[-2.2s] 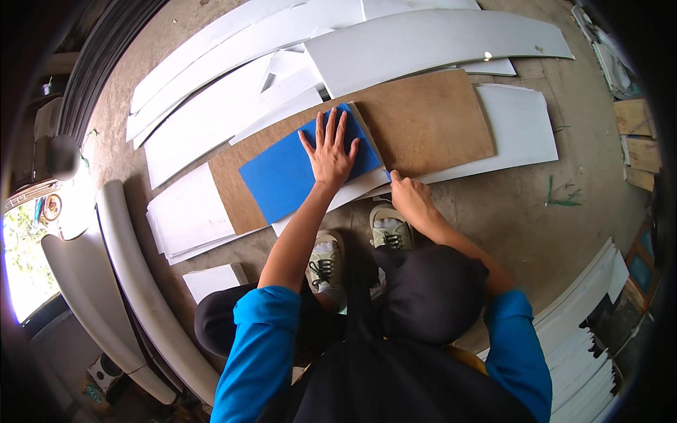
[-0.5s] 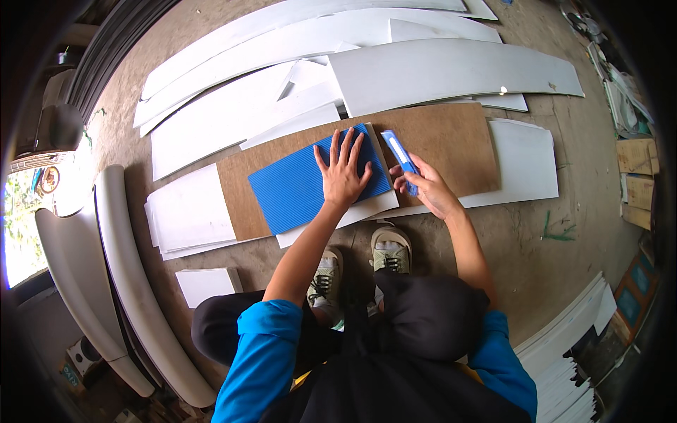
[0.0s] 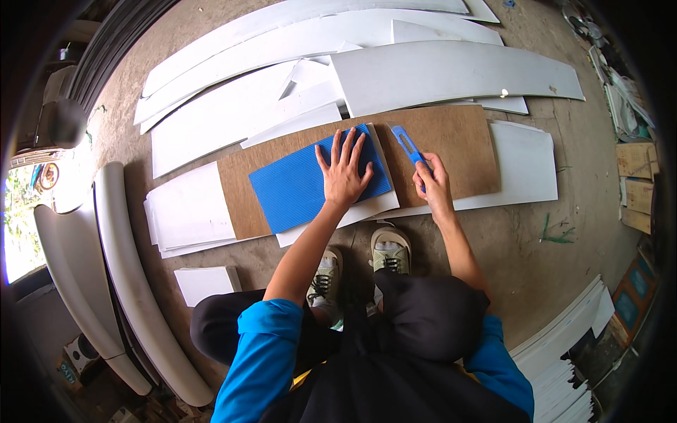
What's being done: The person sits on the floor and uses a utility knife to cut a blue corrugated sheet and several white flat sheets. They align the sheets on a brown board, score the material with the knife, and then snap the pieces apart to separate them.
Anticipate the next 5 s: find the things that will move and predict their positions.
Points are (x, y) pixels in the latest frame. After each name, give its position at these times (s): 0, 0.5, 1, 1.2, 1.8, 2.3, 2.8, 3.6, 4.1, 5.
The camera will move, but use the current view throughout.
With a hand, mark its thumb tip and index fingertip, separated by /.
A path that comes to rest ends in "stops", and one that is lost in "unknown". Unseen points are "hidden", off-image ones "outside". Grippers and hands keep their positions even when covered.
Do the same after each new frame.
blue utility knife: (411, 152) (407, 139) (380, 146) (379, 140) (376, 132) (394, 193) (384, 137) (369, 129) (398, 205) (412, 134)
right hand: (418, 163)/(413, 158) (398, 150)/(399, 156) (382, 162)/(390, 151) (382, 155)/(391, 144) (373, 149)/(379, 140) (401, 202)/(404, 201) (386, 158)/(396, 148) (368, 140)/(376, 136) (405, 217)/(408, 212) (394, 144)/(400, 136)

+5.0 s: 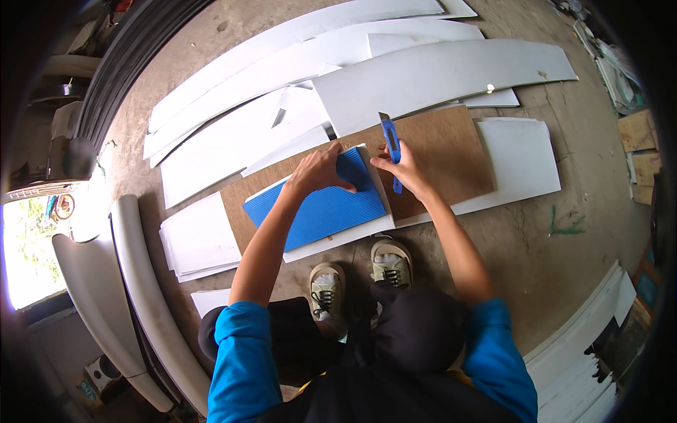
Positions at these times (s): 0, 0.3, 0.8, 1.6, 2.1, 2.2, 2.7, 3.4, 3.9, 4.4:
blue utility knife: (392, 146) (385, 134) (355, 134) (333, 180) (321, 169) (317, 169) (321, 163) (328, 166) (327, 166) (332, 164)
blue corrugated sheet stacked with white sheets: (319, 206) (305, 204) (262, 225) (257, 212) (260, 213) (259, 213) (257, 213) (264, 214) stops
left hand: (351, 192)/(338, 153) (334, 196)/(327, 143) (296, 209)/(262, 162) (287, 178)/(252, 142) (294, 173)/(256, 133) (293, 173)/(255, 133) (299, 179)/(276, 143) (306, 182)/(284, 142) (304, 184)/(286, 149) (306, 182)/(288, 150)
right hand: (374, 159)/(383, 150) (363, 155)/(372, 139) (334, 159)/(344, 142) (335, 200)/(350, 183) (333, 192)/(354, 195) (330, 191)/(353, 197) (328, 184)/(352, 192) (337, 184)/(356, 196) (336, 183)/(354, 197) (337, 177)/(354, 193)

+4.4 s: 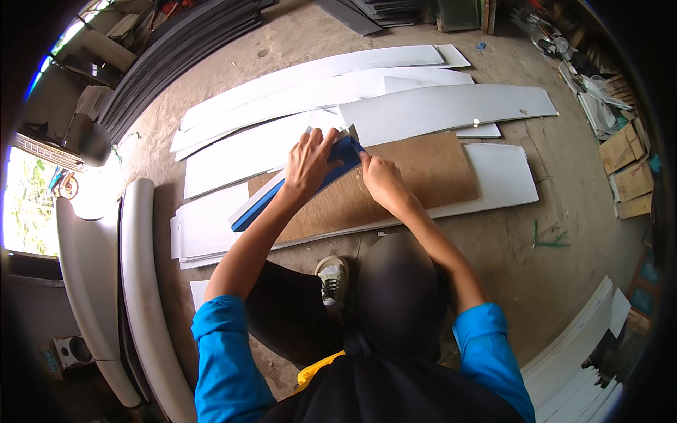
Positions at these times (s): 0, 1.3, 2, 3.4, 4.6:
blue utility knife: (359, 148) (372, 109) (429, 130) (403, 162) (387, 167)
blue corrugated sheet stacked with white sheets: (300, 181) (299, 170) (328, 170) (338, 188) (349, 186)
narrow white offcut strip: hidden hidden (424, 110) (393, 163) (400, 159)
left hand: (337, 162)/(330, 134) (309, 143)/(283, 117) (332, 143)/(304, 118) (322, 153)/(301, 155) (336, 212)/(323, 199)
right hand: (362, 155)/(370, 174) (353, 131)/(368, 126) (413, 114)/(412, 115) (393, 177)/(403, 174) (378, 188)/(386, 182)

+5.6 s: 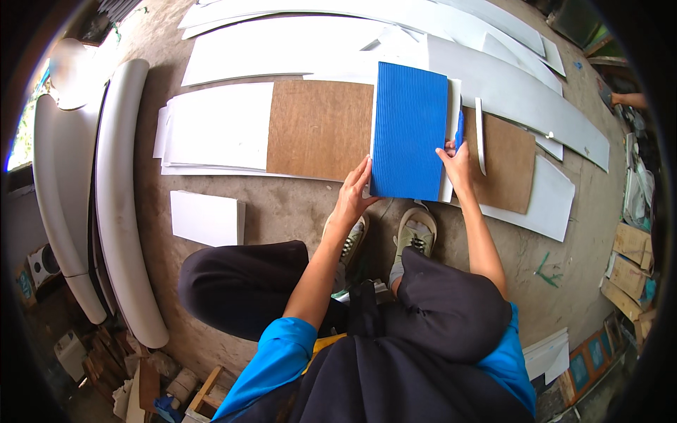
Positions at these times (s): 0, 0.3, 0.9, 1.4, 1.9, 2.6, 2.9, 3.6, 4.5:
blue utility knife: (459, 132) (456, 131) (451, 133) (449, 130) (459, 140) (447, 142) (448, 142) (442, 133) (470, 139)
blue corrugated sheet stacked with white sheets: (409, 132) (409, 132) (406, 131) (406, 129) (415, 132) (405, 154) (404, 156) (402, 147) (405, 129)
left hand: (380, 200)/(372, 158) (397, 203)/(382, 155) (420, 203)/(418, 153) (413, 169)/(391, 135) (392, 120)/(371, 101) (407, 113)/(404, 87) (420, 103)/(409, 89) (400, 175)/(371, 140) (399, 155)/(398, 130)
right hand: (438, 149)/(450, 144) (436, 149)/(449, 144) (431, 152)/(446, 146) (430, 152)/(446, 146) (439, 159)/(452, 149) (432, 162)/(448, 154) (429, 162)/(446, 155) (424, 154)/(441, 148) (479, 151)/(471, 147)

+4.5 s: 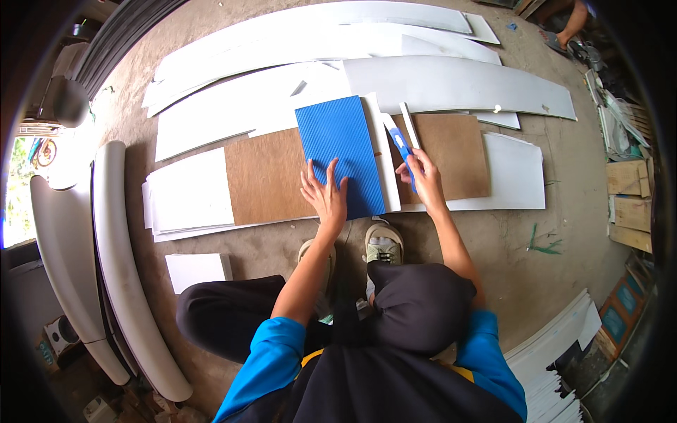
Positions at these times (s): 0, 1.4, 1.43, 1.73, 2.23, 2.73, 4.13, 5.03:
blue utility knife: (401, 145) (376, 148) (374, 145) (366, 119) (358, 120) (358, 121) (361, 117) (389, 208)
blue corrugated sheet stacked with white sheets: (342, 157) (339, 173) stops
left hand: (344, 181)/(333, 159) (351, 193)/(348, 156) (352, 193)/(348, 157) (360, 192)/(352, 141) stops
right hand: (411, 154)/(405, 152) (376, 156)/(381, 159) (376, 155)/(381, 157) (367, 127)/(376, 120) (360, 137)/(368, 124) (355, 131)/(365, 130) (363, 123)/(371, 126) (391, 215)/(396, 217)

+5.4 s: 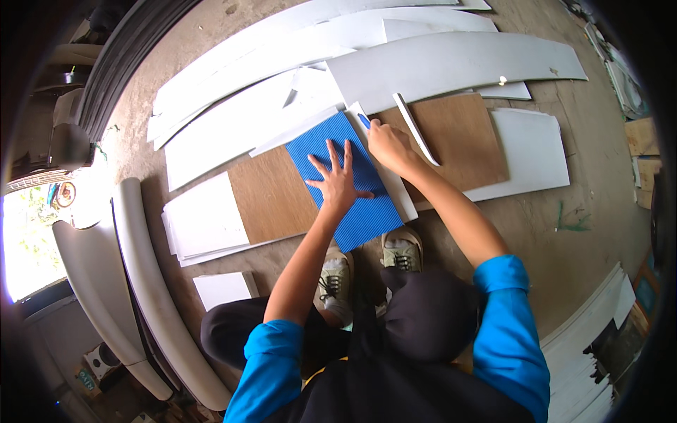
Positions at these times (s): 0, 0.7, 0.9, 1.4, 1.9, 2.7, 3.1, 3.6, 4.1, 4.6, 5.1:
blue utility knife: (365, 122) (354, 123) (391, 196) (368, 127) (350, 120) (400, 209) (400, 212) (395, 203) (395, 194) (403, 192) (355, 112)
blue corrugated sheet stacked with white sheets: (345, 180) (346, 181) (341, 182) (346, 180) (345, 180) (344, 179) (345, 178) (338, 166) (332, 152) stops
right hand: (370, 132)/(380, 135) (354, 141)/(361, 139) (396, 205)/(400, 205) (373, 138)/(382, 139) (352, 134)/(359, 129) (402, 218)/(410, 220) (401, 219)/(408, 220) (400, 212)/(402, 210) (400, 203)/(405, 202) (406, 202)/(414, 202) (358, 119)/(367, 121)

